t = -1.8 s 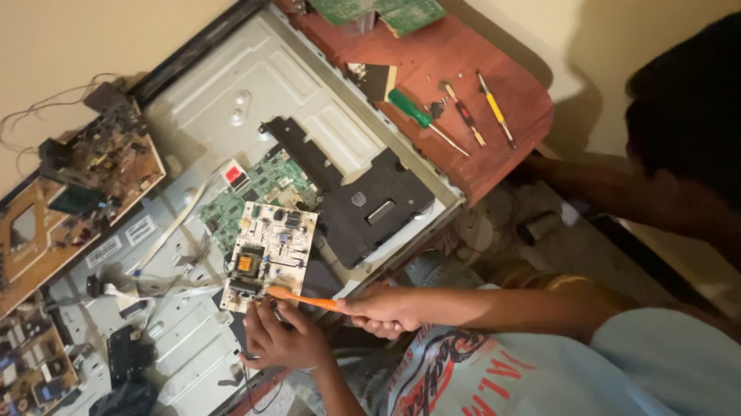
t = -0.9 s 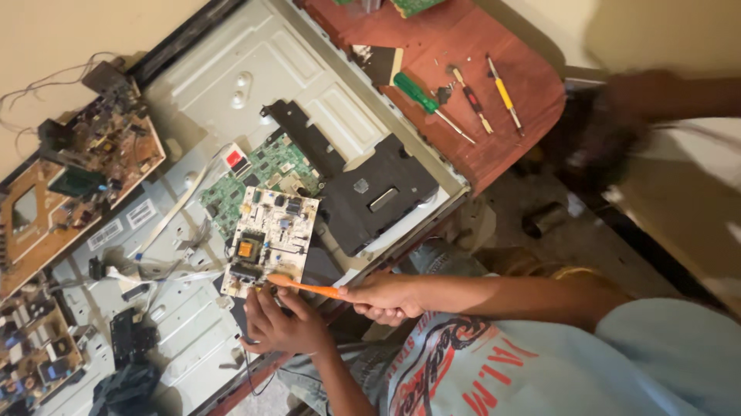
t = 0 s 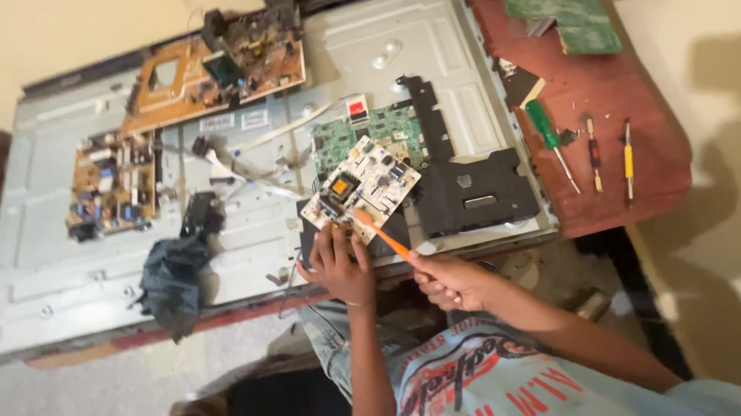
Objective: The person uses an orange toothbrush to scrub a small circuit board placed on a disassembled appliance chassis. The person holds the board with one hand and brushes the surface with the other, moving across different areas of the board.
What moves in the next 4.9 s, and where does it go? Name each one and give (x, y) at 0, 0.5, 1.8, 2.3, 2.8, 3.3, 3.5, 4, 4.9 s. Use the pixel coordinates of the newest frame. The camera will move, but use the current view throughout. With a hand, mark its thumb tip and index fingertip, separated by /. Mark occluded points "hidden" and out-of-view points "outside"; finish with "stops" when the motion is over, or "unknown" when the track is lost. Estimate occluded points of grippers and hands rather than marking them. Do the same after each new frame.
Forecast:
orange toothbrush: (389, 240) (396, 237) (393, 231) (403, 230) (389, 229) (404, 239) (394, 230) (410, 242) (396, 246)
small white circuit board: (360, 190) (358, 189) (349, 194) (345, 196) (349, 189) (355, 188) stops
right hand: (419, 257)/(434, 285) (421, 247)/(439, 274) (417, 237)/(436, 262) (426, 235)/(444, 260) (417, 239)/(438, 264) (416, 241)/(437, 268) (428, 240)/(448, 267) (423, 242)/(447, 270) (422, 256)/(442, 284)

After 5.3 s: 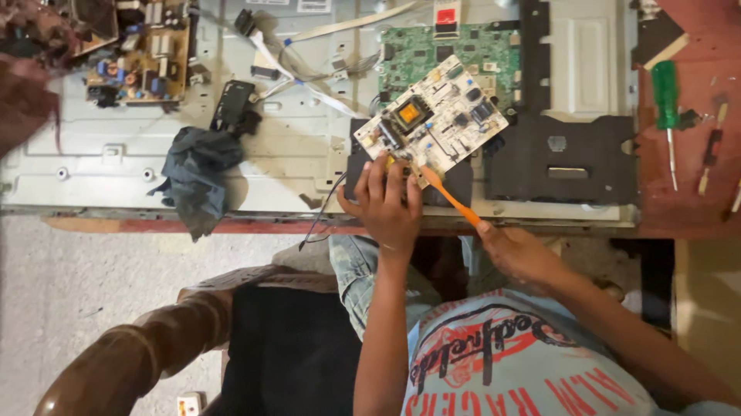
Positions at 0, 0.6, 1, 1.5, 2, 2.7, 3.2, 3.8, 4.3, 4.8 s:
orange toothbrush: (456, 203) (462, 201) (470, 189) (495, 202) (492, 191) (489, 194) (476, 194) (494, 200) (467, 190) (498, 208)
small white circuit board: (432, 120) (432, 124) (433, 115) (451, 148) (443, 137) (437, 123) (449, 120) (451, 124) (449, 112) (447, 113)
left hand: (409, 175)/(401, 163) (411, 177)/(401, 164) (413, 169)/(403, 154) (432, 188)/(420, 176) (424, 179)/(412, 169) (420, 173)/(406, 161) (427, 174)/(415, 160) (426, 172)/(411, 158) (426, 169)/(417, 157) (425, 170)/(418, 159)
right hand: (485, 225)/(501, 261) (487, 218)/(503, 255) (499, 211)/(508, 241) (464, 179)/(481, 207) (472, 190)/(489, 216) (514, 212)/(532, 245) (500, 213)/(518, 249) (508, 211)/(521, 249) (501, 222)/(510, 257) (505, 252)/(503, 258)

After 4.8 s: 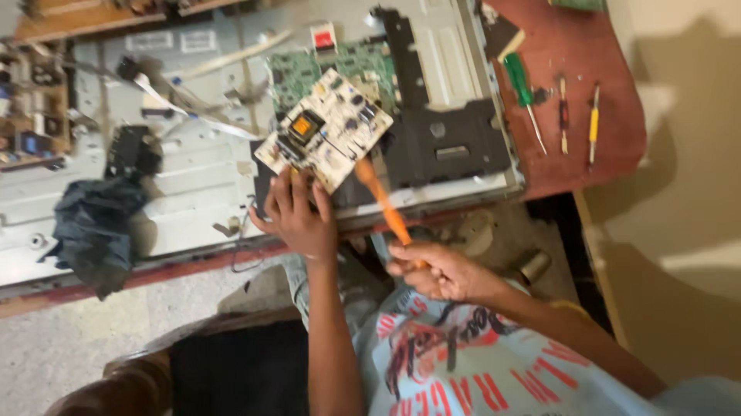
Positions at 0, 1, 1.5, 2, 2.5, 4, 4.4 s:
orange toothbrush: (388, 209) (389, 197) (382, 187) (380, 193) (390, 179) (387, 163) (383, 170)
right hand: (402, 247)/(402, 254) (407, 230)/(402, 203) (416, 241)/(404, 202) (418, 228)/(401, 192) (424, 217)/(406, 192) (426, 201)/(416, 194) (423, 190)/(417, 182)

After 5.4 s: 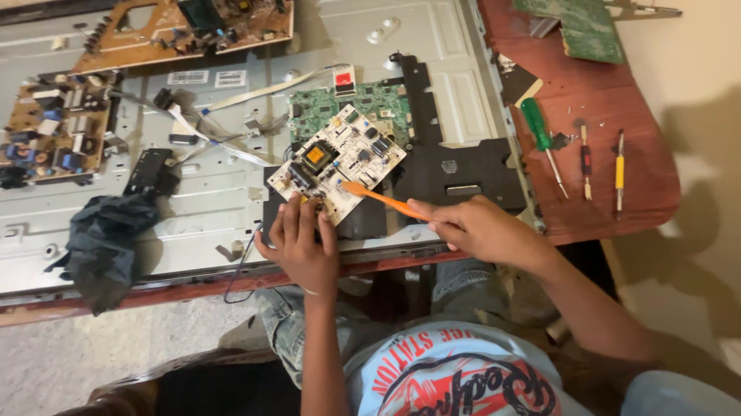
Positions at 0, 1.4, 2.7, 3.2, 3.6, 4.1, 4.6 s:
orange toothbrush: (391, 202) (388, 203) (382, 209) (387, 199) (388, 200) (397, 209) (411, 176)
right hand: (436, 228)/(443, 234) (431, 228)/(411, 213) (426, 231)/(423, 232) (429, 225)/(406, 200) (431, 226)/(425, 222) (438, 228)/(421, 203) (449, 205)/(435, 176)

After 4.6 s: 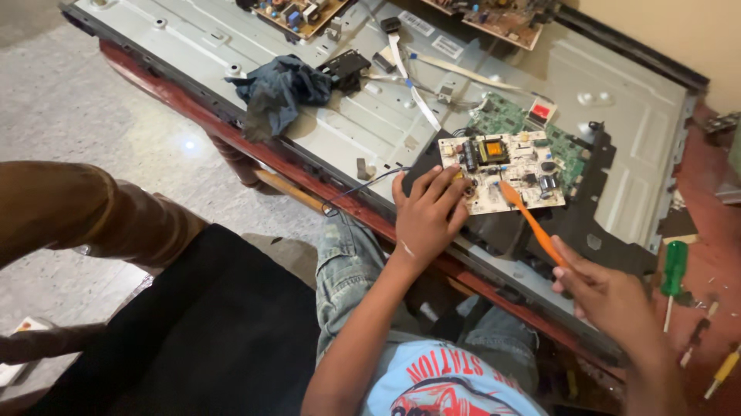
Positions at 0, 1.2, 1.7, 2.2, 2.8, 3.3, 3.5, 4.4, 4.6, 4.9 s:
orange toothbrush: (536, 229) (514, 228) (515, 231) (521, 231) (494, 226) (510, 232) (508, 236) (523, 232) (516, 231) (519, 227)
small white circuit board: (501, 172) (496, 162) (499, 163) (501, 162) (498, 153) (495, 167) stops
left hand: (459, 203)/(461, 184) (451, 192)/(452, 176) (454, 192)/(457, 174) (454, 193)/(457, 176) (451, 187)/(452, 170) (447, 197)/(449, 177) (452, 196)/(456, 178) stops
right hand: (553, 277)/(555, 245) (537, 276)/(534, 241) (538, 275)/(539, 245) (547, 280)/(545, 252) (531, 286)/(525, 277) (534, 288)/(536, 241) (533, 289)/(533, 243) (544, 285)/(544, 245) stops

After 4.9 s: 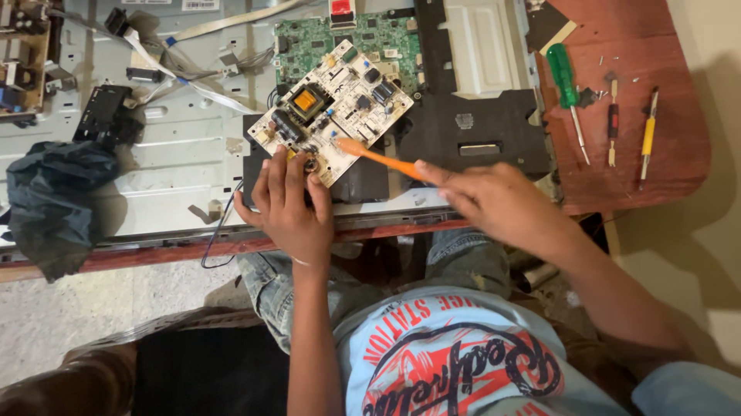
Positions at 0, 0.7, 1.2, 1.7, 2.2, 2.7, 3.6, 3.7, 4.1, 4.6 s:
orange toothbrush: (388, 161) (384, 163) (382, 167) (394, 166) (392, 165) (384, 170) (370, 173) (373, 168) (376, 174) (388, 155)
right hand: (445, 197)/(422, 161) (437, 195)/(408, 158) (444, 195)/(407, 163) (453, 189)/(424, 164) (452, 194)/(442, 189) (446, 198)/(443, 195) (432, 202)/(402, 168) (438, 197)/(408, 165) (436, 199)/(405, 166) (441, 185)/(420, 155)

